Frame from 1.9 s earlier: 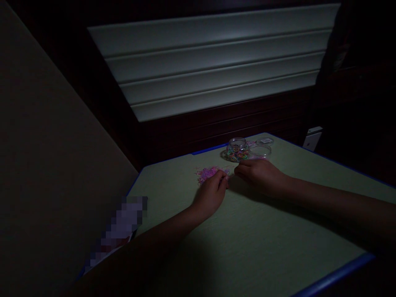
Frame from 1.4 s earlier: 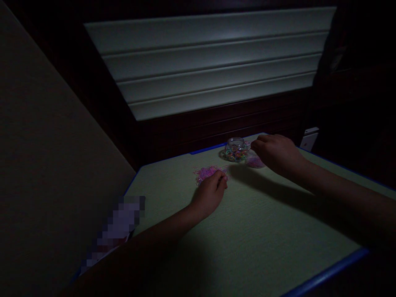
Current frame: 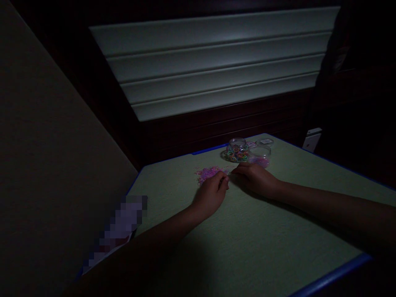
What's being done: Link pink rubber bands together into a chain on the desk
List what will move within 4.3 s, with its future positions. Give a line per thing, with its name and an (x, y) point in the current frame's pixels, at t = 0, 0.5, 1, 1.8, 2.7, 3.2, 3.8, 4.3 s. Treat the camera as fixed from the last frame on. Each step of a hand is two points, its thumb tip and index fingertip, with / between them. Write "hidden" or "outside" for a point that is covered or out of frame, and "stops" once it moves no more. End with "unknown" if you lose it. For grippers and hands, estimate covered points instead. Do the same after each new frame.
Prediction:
left hand: (228, 180)/(229, 185) (227, 179)/(229, 185) (227, 180)/(228, 185) (233, 182)/(231, 176) (229, 180)/(231, 180) (227, 180)/(229, 181) stops

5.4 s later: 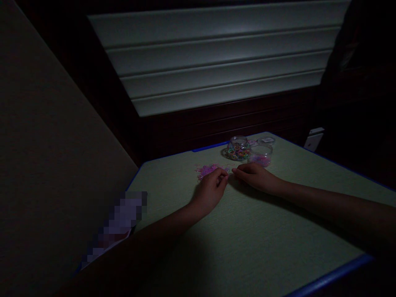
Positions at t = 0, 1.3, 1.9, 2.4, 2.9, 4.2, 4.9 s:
small bunch of pink rubber bands: (230, 172) (231, 175) (230, 175) (230, 173) (231, 170) (232, 178) (258, 144)
right hand: (235, 172)/(241, 182) (233, 176)/(233, 181) (234, 176)/(232, 181) (236, 172)/(233, 178) (238, 170)/(237, 175) (239, 178)/(235, 180) (263, 146)/(259, 146)

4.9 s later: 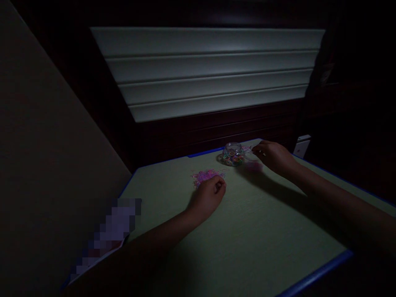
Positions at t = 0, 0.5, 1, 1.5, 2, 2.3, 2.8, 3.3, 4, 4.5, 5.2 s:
left hand: (225, 186)/(226, 188) (225, 186)/(226, 188) (222, 185)/(224, 187) (222, 185)/(224, 187) (222, 185)/(223, 187) (222, 184)/(222, 184) (222, 181)/(223, 178) (221, 181)/(223, 183) stops
right hand: (256, 153)/(252, 153) (251, 156)/(246, 154) (234, 179)/(228, 178) (229, 185)/(225, 183) (230, 180)/(228, 181) (232, 174)/(229, 176) (230, 179)/(227, 180) (230, 177)/(228, 178) (231, 172)/(230, 178) (229, 175)/(233, 185) (229, 177)/(231, 184)

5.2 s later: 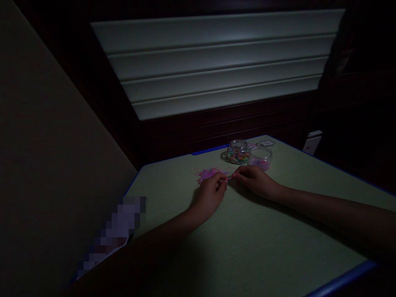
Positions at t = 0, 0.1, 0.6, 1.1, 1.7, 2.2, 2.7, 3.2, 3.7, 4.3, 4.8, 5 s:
small bunch of pink rubber bands: (230, 177) (230, 177) (230, 177) (229, 177) (230, 176) (229, 176) (230, 177) (231, 179) (235, 176) (264, 146) (263, 148) hidden
right hand: (234, 175)/(235, 182) (234, 175)/(236, 182) (234, 175)/(235, 182) (234, 176)/(234, 181) (234, 176)/(233, 180) (235, 173)/(234, 180) (235, 175)/(234, 178) (238, 179)/(235, 180) (243, 180)/(238, 181) (272, 148)/(271, 150) (269, 150)/(269, 153) (257, 156)/(256, 157)

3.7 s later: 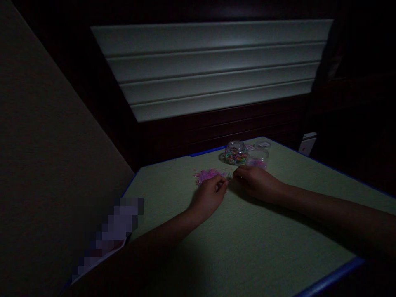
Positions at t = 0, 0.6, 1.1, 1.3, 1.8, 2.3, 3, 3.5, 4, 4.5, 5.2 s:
small bunch of pink rubber bands: (233, 177) (261, 147) (260, 149) hidden hidden hidden hidden hidden hidden hidden hidden
left hand: (228, 183)/(229, 185) (227, 184)/(228, 187) (227, 184)/(228, 187) (227, 184)/(229, 187) (226, 184)/(227, 187) (227, 184)/(228, 187) (224, 181)/(226, 180) (225, 178)/(226, 177) (224, 180)/(226, 181) stops
right hand: (241, 181)/(236, 181) (268, 148)/(268, 151) (266, 151)/(266, 154) (255, 157)/(253, 157) (232, 183)/(231, 183) (231, 182)/(231, 184) (235, 176)/(232, 178) (234, 179)/(231, 181) (235, 178)/(230, 180) (236, 177)/(231, 178) (232, 179)/(229, 178)

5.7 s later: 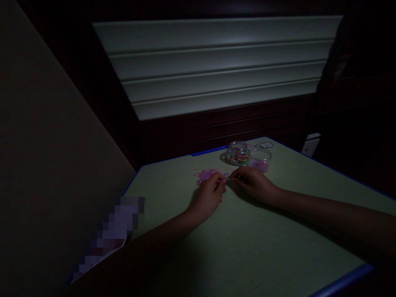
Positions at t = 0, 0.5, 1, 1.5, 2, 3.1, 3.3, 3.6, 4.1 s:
small bunch of pink rubber bands: (228, 178) (229, 177) (229, 178) (229, 180) (227, 182) (244, 171) (256, 155) (265, 148) (261, 150)
left hand: (225, 182)/(227, 183) (225, 182)/(227, 183) (226, 182)/(227, 181) (227, 182)/(228, 183) (225, 182)/(227, 184) (229, 185)/(231, 187) stops
right hand: (236, 180)/(230, 180) (236, 179)/(232, 180) (235, 179)/(232, 179) (235, 181)/(232, 181) (233, 186)/(231, 180) (250, 172)/(247, 174) (259, 156)/(258, 156) (268, 148)/(271, 152) (267, 151)/(266, 154)

